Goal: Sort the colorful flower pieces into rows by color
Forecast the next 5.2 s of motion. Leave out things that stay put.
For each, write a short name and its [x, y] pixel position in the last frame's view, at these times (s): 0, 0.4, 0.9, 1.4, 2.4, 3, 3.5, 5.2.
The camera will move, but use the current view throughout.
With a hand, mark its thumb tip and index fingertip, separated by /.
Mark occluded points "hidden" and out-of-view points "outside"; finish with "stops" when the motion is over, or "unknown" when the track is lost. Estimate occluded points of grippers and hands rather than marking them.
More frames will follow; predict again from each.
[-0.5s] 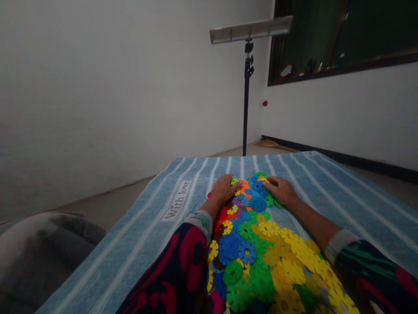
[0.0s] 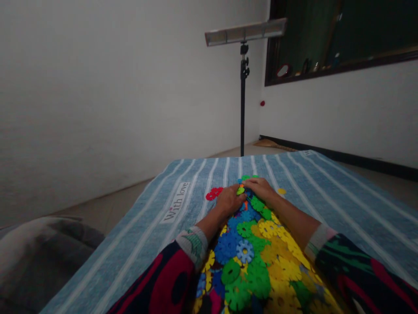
pile of colorful flower pieces: [255, 257] [254, 274] [245, 264] [258, 292] [253, 302] [249, 294] [236, 304] [236, 300]
left hand: [244, 195]/[243, 191] [246, 236]/[247, 218] [235, 200]/[236, 202] [244, 263]/[247, 255] [256, 309]/[244, 266] outside/[259, 293] outside [242, 301]/[227, 276]
right hand: [241, 182]/[241, 187] [248, 212]/[242, 212] [234, 192]/[233, 190] [258, 234]/[250, 229] [245, 226]/[244, 210] [251, 240]/[253, 222] [207, 226]/[210, 229] unknown

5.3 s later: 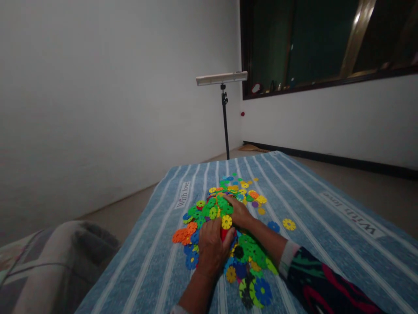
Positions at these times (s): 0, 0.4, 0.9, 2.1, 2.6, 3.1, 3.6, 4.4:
pile of colorful flower pieces: [227, 229] [225, 230] [221, 231] [216, 220] [216, 231] [217, 233] [219, 234] [218, 231]
left hand: [231, 228]/[223, 221] [246, 241]/[239, 227] [281, 306]/[268, 260] [251, 240]/[255, 240] [243, 238]/[247, 237] [235, 234]/[238, 232] [252, 253]/[250, 248] [256, 253]/[258, 252]
right hand: [224, 212]/[219, 197] [264, 218]/[262, 205] [240, 218]/[237, 208] [226, 193]/[225, 192] [236, 204]/[232, 201] [248, 212]/[242, 211] [258, 215]/[253, 217] [257, 220]/[253, 220]

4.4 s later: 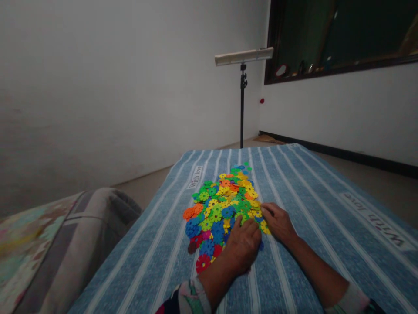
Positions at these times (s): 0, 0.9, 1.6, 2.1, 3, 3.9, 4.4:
left hand: [258, 238]/[260, 238] [269, 252]/[270, 248] [269, 252]/[271, 248] [270, 250]/[271, 249] [270, 251]/[271, 252] [271, 253]/[271, 252] [271, 252]/[276, 243]
right hand: [263, 209]/[258, 209] [261, 211]/[257, 211] [261, 212]/[257, 212] [261, 214]/[256, 211] [253, 210]/[251, 210] [249, 216]/[244, 215] [246, 220]/[243, 220]

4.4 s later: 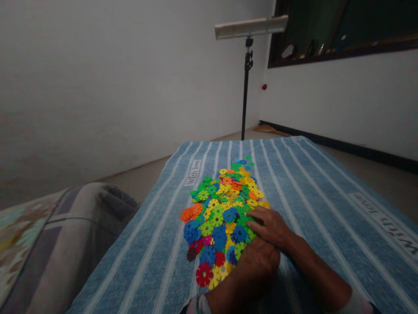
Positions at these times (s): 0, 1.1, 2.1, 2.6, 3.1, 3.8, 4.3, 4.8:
green flower piece: hidden [245, 223] [251, 222] [272, 204] [285, 204] [284, 202] [285, 202] hidden
left hand: [277, 257]/[282, 247] [273, 260]/[279, 247] [278, 259]/[283, 249] [273, 255]/[276, 254] [272, 251]/[277, 250] [273, 250]/[276, 250] [270, 250]/[275, 249] [269, 249]/[274, 249]
right hand: [250, 223]/[246, 221] [247, 233]/[243, 223] [246, 225]/[250, 222] [269, 195]/[272, 198] [288, 194]/[287, 195] [290, 208]/[281, 205] [292, 207]/[282, 206] unknown

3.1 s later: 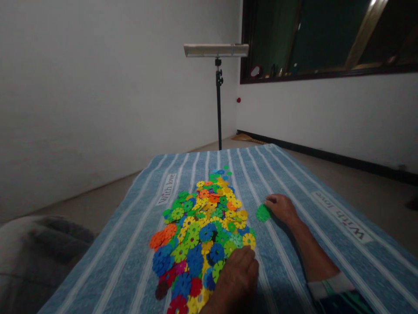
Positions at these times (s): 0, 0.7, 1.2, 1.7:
right hand: [265, 203]/[264, 203] [268, 216]/[260, 215] [270, 215]/[261, 215] unknown

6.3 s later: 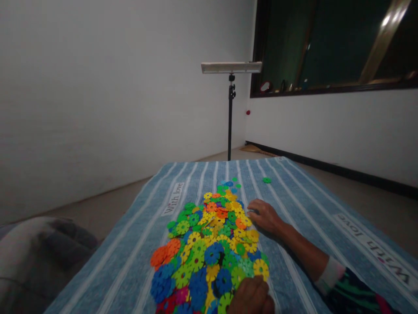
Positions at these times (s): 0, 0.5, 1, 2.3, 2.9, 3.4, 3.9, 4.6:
right hand: [250, 213]/[247, 213] [234, 224]/[233, 221] [234, 224]/[233, 223] [246, 256]/[245, 257] [251, 246]/[250, 251] [263, 248]/[262, 254] [267, 251]/[268, 258] [268, 247]/[271, 249]

